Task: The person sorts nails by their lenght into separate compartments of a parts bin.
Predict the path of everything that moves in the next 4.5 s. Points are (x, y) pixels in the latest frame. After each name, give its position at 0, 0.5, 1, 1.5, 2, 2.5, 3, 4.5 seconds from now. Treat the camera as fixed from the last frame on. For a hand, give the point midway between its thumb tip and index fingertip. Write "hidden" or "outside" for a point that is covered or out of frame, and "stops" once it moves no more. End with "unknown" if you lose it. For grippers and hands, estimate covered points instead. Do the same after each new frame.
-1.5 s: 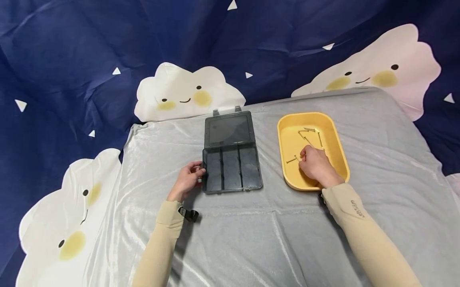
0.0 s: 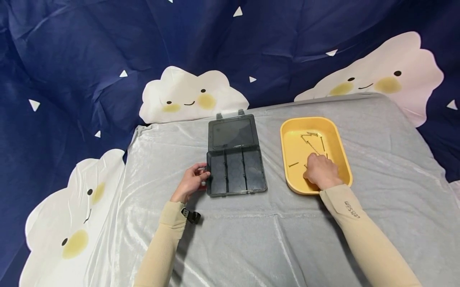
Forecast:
long dark nail: (306, 167) (306, 167) (308, 166) (308, 164) (313, 159) (316, 155) (316, 152) (280, 136)
right hand: (314, 172) (314, 171) (314, 171) (314, 169) (319, 164) (322, 159) (321, 154) (284, 141)

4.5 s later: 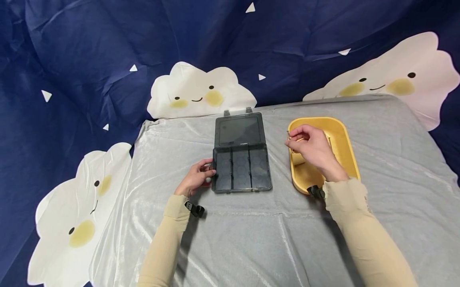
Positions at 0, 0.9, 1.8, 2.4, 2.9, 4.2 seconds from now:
long dark nail: (289, 136) (250, 149) (241, 153) (238, 157) (238, 162) (238, 162)
right hand: (293, 140) (257, 149) (246, 153) (247, 149) (251, 145) (302, 131)

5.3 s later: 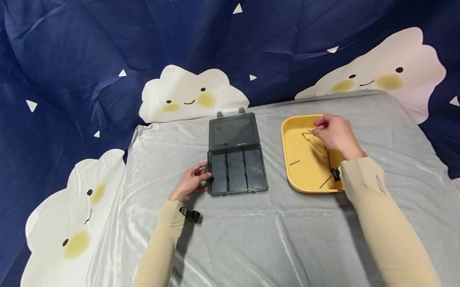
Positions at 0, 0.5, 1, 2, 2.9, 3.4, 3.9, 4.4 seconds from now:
long dark nail: (315, 146) (315, 146) hidden hidden (310, 142) (310, 136) (311, 130) (308, 126)
right hand: (320, 129) (319, 140) (320, 143) (318, 149) (315, 148) (316, 142) (315, 135) (312, 128)

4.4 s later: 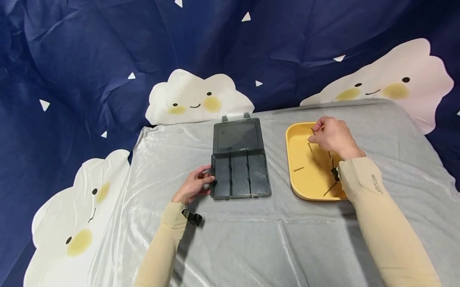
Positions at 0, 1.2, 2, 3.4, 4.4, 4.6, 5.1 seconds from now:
long dark nail: (313, 132) (290, 131) (265, 144) (245, 155) (242, 161) (243, 165) (243, 166)
right hand: (317, 135) (297, 134) (270, 141) (249, 154) (249, 159) (249, 156) (254, 150)

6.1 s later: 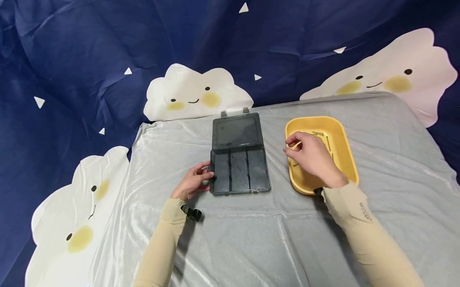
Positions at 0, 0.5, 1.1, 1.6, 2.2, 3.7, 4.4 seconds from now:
long dark nail: (328, 185) (328, 185) (328, 185) (328, 185) (321, 184) (318, 166) (316, 157)
right hand: (291, 146) (325, 162) (336, 183) (337, 183) (334, 182) (329, 170) (328, 162)

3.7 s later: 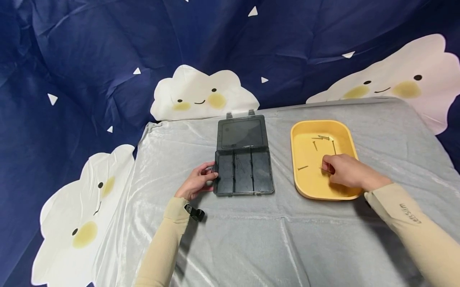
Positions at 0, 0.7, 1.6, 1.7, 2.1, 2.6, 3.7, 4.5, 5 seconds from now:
long dark nail: (324, 170) (322, 161) (321, 150) (319, 148) (312, 140) (297, 141) (252, 163) (244, 174) (243, 177)
right hand: (335, 174) (334, 166) (329, 155) (327, 153) (316, 146) (300, 145) (257, 166) (250, 174) (248, 176)

